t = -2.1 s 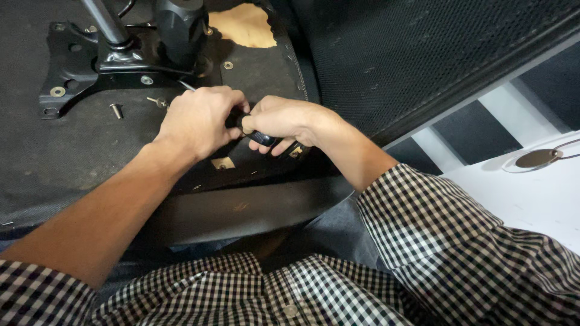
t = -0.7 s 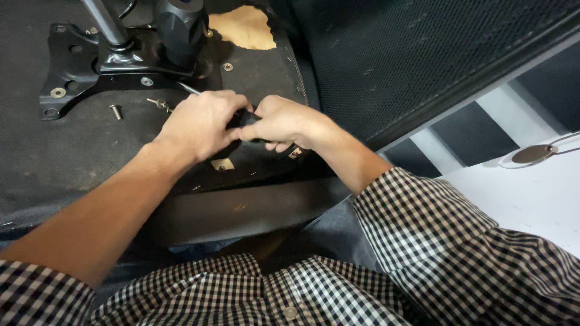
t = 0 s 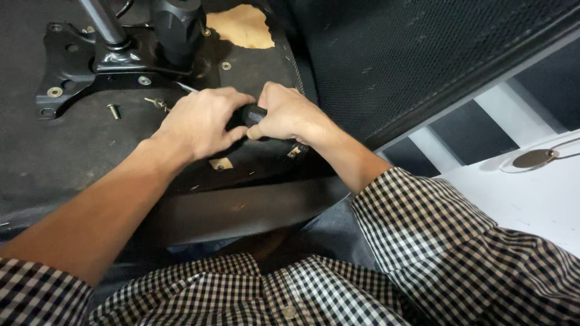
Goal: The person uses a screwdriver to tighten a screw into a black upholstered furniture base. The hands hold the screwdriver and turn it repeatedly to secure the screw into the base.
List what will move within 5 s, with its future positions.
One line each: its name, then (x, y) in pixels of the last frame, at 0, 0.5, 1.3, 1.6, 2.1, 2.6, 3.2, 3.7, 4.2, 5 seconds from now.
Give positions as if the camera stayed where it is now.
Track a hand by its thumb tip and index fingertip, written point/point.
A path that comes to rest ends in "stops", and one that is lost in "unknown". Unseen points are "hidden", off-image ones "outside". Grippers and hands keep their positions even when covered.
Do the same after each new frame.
black-handled screwdriver: (243, 114) (237, 117) (239, 113) (233, 114) (235, 113) (237, 112) (230, 116) (231, 111) stops
left hand: (243, 134)/(250, 101) (238, 134)/(243, 109) (238, 130)/(243, 107) (237, 132)/(233, 101) (244, 136)/(246, 104) (237, 129)/(244, 102) (238, 127)/(231, 106) (235, 127)/(230, 103) (242, 130)/(245, 93) (242, 125)/(242, 94)
right hand: (255, 135)/(271, 131) (237, 138)/(255, 137) (244, 137)/(265, 135) (241, 137)/(253, 116) (250, 138)/(259, 130) (246, 133)/(262, 133) (232, 129)/(251, 133) (241, 129)/(251, 128) (245, 135)/(255, 113) (242, 115)/(253, 133)

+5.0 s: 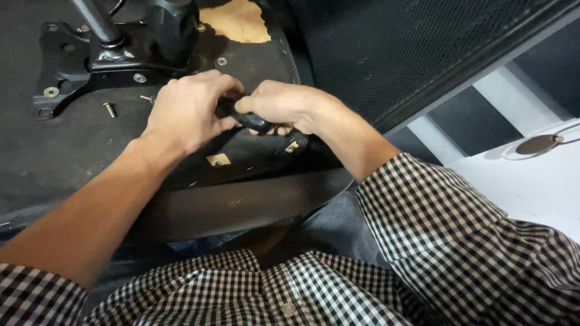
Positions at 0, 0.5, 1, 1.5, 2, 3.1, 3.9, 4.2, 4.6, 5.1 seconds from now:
left hand: (238, 122)/(238, 90) (249, 118)/(240, 99) (248, 121)/(238, 94) (244, 125)/(238, 100) (235, 129)/(234, 103) (238, 123)/(241, 95) (238, 125)/(235, 98) (234, 125)/(229, 101) (237, 124)/(238, 100) (238, 126)/(236, 102)
right hand: (238, 111)/(250, 129) (226, 128)/(246, 131) (230, 125)/(250, 105) (226, 130)/(254, 128) (231, 121)/(247, 132) (234, 127)/(250, 124) (235, 128)/(249, 116) (235, 123)/(258, 138) (226, 129)/(252, 136) (238, 125)/(265, 130)

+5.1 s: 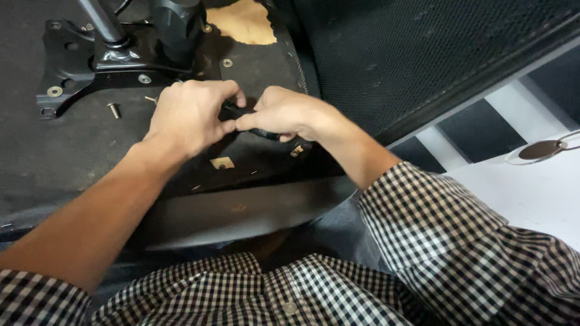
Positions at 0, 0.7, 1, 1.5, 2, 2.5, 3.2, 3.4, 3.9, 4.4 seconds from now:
right hand: (237, 125)/(264, 130) (228, 131)/(260, 126) (233, 121)/(250, 127) (230, 125)/(259, 133) (225, 123)/(248, 97) (231, 119)/(259, 110) (237, 124)/(250, 131) (240, 129)/(257, 129) stops

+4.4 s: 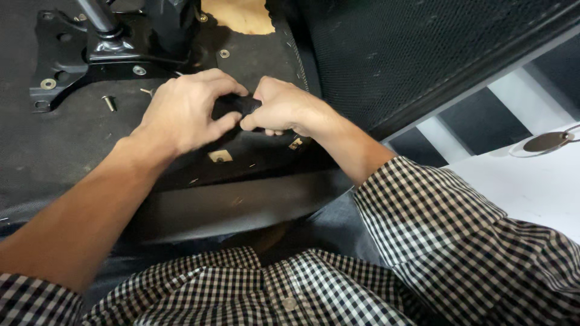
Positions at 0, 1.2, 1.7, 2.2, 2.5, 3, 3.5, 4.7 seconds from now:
left hand: (235, 119)/(239, 92) (235, 120)/(233, 95) (239, 117)/(235, 87) (234, 116)/(239, 93) (228, 118)/(232, 95) (227, 121)/(220, 94) (231, 118)/(227, 98) (238, 118)/(237, 90)
right hand: (243, 125)/(262, 124) (231, 120)/(243, 123) (224, 118)/(246, 90) (243, 130)/(264, 124) (241, 117)/(246, 127) (236, 112)/(246, 123) (230, 122)/(250, 133) (229, 121)/(251, 126)

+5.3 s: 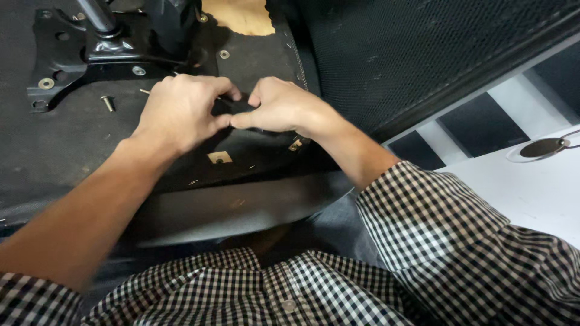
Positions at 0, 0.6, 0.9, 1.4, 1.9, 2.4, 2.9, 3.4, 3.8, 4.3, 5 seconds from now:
right hand: (241, 126)/(263, 110) (238, 123)/(249, 137) (241, 124)/(274, 124) (235, 122)/(250, 127) (243, 123)/(258, 124) (237, 128)/(246, 122) (247, 136)/(261, 134) (250, 129)/(271, 124) (247, 134)/(263, 118) (239, 127)/(245, 132) (243, 132)/(258, 101)

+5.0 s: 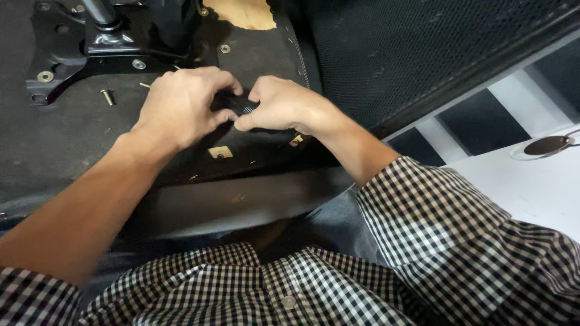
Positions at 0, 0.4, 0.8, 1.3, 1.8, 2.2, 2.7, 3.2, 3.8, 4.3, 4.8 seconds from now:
left hand: (233, 119)/(234, 92) (233, 122)/(237, 94) (237, 118)/(238, 88) (236, 121)/(242, 89) (236, 116)/(237, 87) (236, 118)/(237, 89) (238, 113)/(239, 85) (233, 120)/(230, 93) (236, 113)/(221, 84) (230, 119)/(226, 89) (225, 119)/(221, 90)
right hand: (243, 127)/(258, 96) (237, 130)/(252, 127) (243, 125)/(262, 121) (235, 129)/(250, 123) (241, 126)/(261, 125) (242, 128)/(254, 111) (241, 120)/(253, 103) (229, 122)/(253, 127) (238, 115)/(256, 120) (235, 122)/(270, 120) (232, 120)/(255, 123)

